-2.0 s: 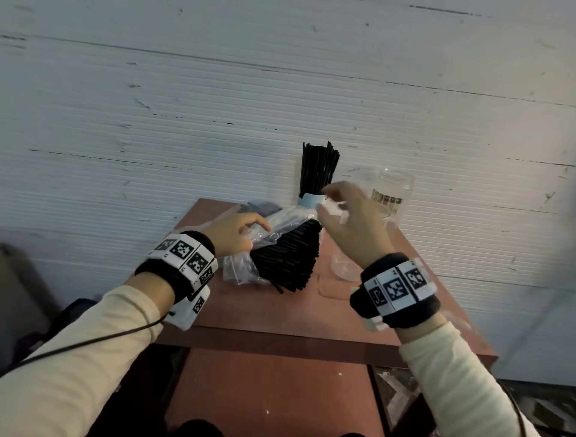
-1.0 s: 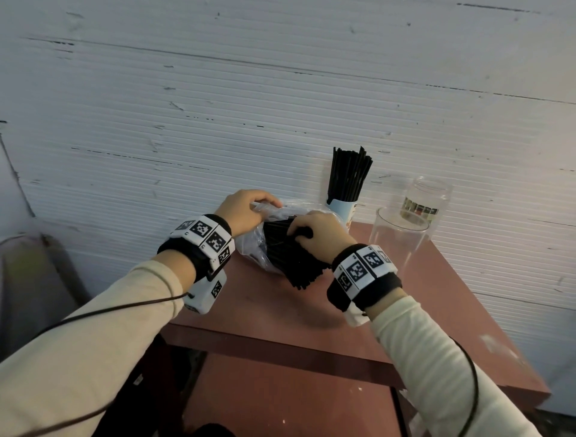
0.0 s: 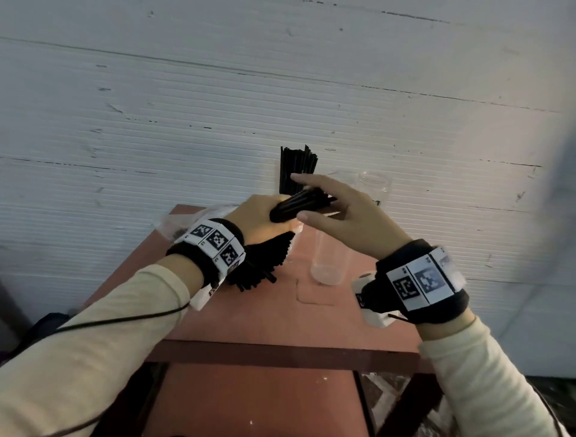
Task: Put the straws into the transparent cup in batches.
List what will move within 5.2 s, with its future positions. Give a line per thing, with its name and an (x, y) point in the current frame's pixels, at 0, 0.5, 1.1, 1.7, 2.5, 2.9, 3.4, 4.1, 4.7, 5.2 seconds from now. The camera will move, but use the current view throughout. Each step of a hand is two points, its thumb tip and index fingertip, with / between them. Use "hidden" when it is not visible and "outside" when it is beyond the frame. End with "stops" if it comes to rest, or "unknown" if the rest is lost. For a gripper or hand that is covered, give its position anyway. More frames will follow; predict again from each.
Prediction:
bunch of black straws: (292, 206) (331, 233) (323, 261) (342, 262) (355, 200) (338, 228) (325, 226) stops
bunch of black straws: hidden hidden hidden hidden hidden hidden hidden hidden (228, 238) (240, 234)
left hand: (298, 222)/(295, 220) (351, 239)/(347, 230) (337, 281)/(335, 266) (358, 291)/(353, 292) (352, 230)/(331, 197) (349, 233)/(344, 208) (266, 204)/(272, 185) (204, 233)/(223, 226) (198, 226)/(213, 215) (206, 228)/(217, 215)
right hand: (299, 212)/(291, 179) (325, 181)/(313, 158) (312, 217)/(309, 198) (314, 259)/(309, 243) (336, 193)/(351, 194) (327, 205)/(341, 204) (287, 212)/(291, 213) (229, 241)/(238, 251) (231, 243)/(219, 236) (244, 246)/(233, 241)

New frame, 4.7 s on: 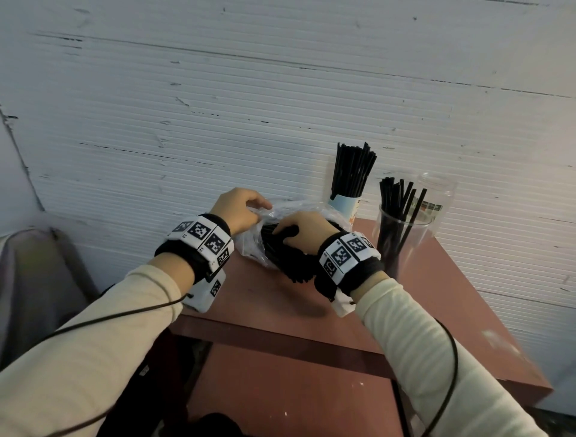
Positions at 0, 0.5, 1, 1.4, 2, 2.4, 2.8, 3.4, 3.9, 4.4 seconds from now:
bunch of black straws: (281, 232) (293, 229) (327, 235) (359, 193) (362, 251) (362, 258) (389, 254) (491, 166) (434, 190) (400, 234)
left hand: (255, 217)/(270, 207) (263, 220)/(274, 208) (329, 260)/(334, 237) (372, 207)/(361, 209) (399, 248)/(395, 248) (388, 288)/(379, 285) (420, 284)/(403, 290) (425, 245)/(372, 182) (409, 243)/(391, 202) (409, 242)/(389, 202)
right hand: (286, 236)/(274, 229) (299, 240)/(289, 234) (335, 248)/(322, 239) (383, 179)/(380, 137) (367, 196)/(360, 174) (367, 219)/(361, 199) (379, 251)/(381, 219) (480, 147)/(487, 155) (425, 175)/(439, 180) (404, 182)/(415, 146)

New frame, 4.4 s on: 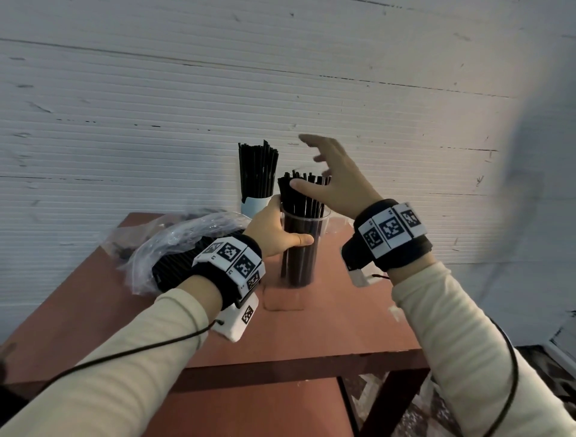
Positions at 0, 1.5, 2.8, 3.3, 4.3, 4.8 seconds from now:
bunch of black straws: hidden (176, 263) (237, 244) (235, 223) (241, 192) (266, 256)
left hand: (313, 237)/(292, 199) (157, 241)/(170, 221) (236, 264)/(239, 240) (237, 235)/(229, 239) (273, 200)/(254, 234) (296, 267)/(291, 262)
right hand: (294, 178)/(300, 140) (176, 271)/(165, 254) (248, 258)/(228, 259) (248, 249)/(261, 232) (265, 105)/(247, 76) (249, 195)/(241, 166)

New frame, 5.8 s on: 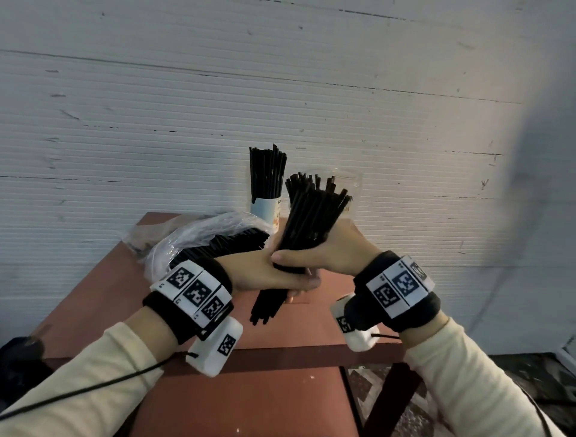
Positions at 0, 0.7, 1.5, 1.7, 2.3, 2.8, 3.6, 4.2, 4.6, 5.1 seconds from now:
bunch of black straws: (296, 250) (354, 153) (317, 201) (316, 216) hidden hidden hidden hidden hidden hidden
bunch of black straws: hidden hidden hidden hidden hidden hidden (193, 267) (203, 247) (209, 246) (216, 243)
left hand: (320, 280)/(320, 278) (324, 231)/(297, 194) (327, 232)/(305, 198) (328, 232)/(305, 198) (325, 238)/(297, 197) (200, 220)/(210, 209) (165, 250)/(180, 240) (178, 240)/(184, 226) stops
right hand: (278, 257)/(277, 249) (341, 140)/(353, 144) (303, 164)/(313, 119) (311, 164)/(309, 154) (307, 172)/(299, 158) (231, 234)/(218, 242) (195, 269)/(186, 256) (212, 253)/(195, 243) (210, 260)/(197, 250) (223, 255)/(205, 242)

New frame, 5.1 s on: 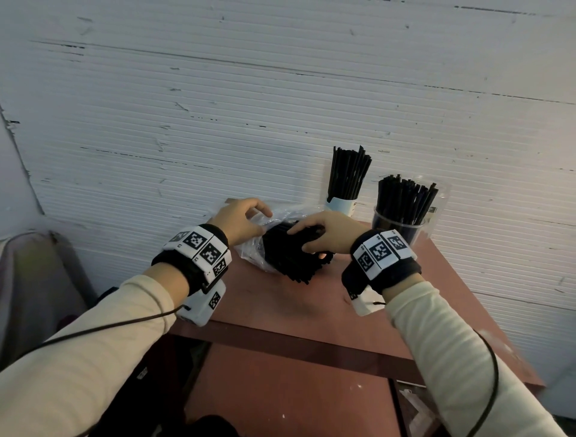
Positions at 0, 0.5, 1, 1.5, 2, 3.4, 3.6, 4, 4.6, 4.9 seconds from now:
bunch of black straws: (299, 236) (329, 240) (371, 195) (360, 255) (360, 257) (450, 166) (423, 192) (415, 201) hidden hidden
left hand: (265, 231)/(272, 217) (321, 258)/(326, 238) (373, 212)/(354, 217) (385, 245)/(383, 242) (385, 279)/(376, 281) (408, 240)/(390, 201) (409, 240)/(391, 202) (409, 240)/(391, 201) (409, 241)/(393, 207) (412, 239)/(389, 198)
right hand: (304, 248)/(288, 233) (334, 257)/(313, 239) (385, 174)/(388, 139) (354, 208)/(347, 194) (358, 215)/(352, 196) (432, 150)/(439, 154) (400, 182)/(405, 180) (406, 149)/(411, 117) (400, 192)/(392, 171) (402, 190)/(398, 169)

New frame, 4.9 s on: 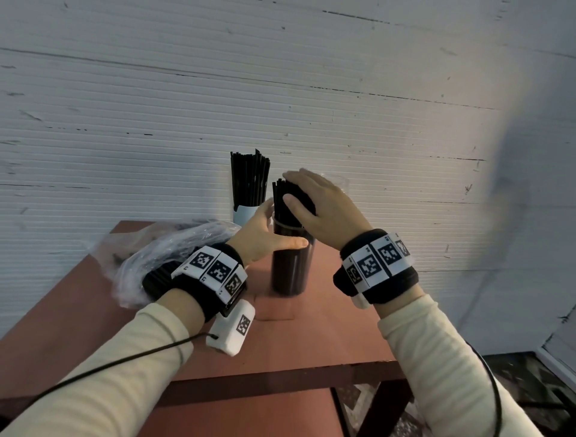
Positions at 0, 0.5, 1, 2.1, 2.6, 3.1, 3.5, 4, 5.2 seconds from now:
bunch of black straws: hidden hidden (164, 278) (186, 261) (215, 257) (239, 212) (260, 178) (258, 255) (278, 262)
left hand: (309, 242)/(287, 201) (172, 232)/(180, 217) (145, 273)/(172, 255) (156, 266)/(166, 235) (212, 275)/(220, 252) (252, 225)/(246, 225) (297, 194)/(283, 201) (290, 238)/(287, 238) (306, 294)/(296, 303)
right hand: (289, 194)/(285, 173) (189, 257)/(193, 259) (152, 296)/(164, 267) (195, 279)/(182, 273) (222, 278)/(207, 272) (232, 200)/(227, 173) (261, 107)/(252, 71) (243, 204)/(239, 167) (248, 276)/(241, 239)

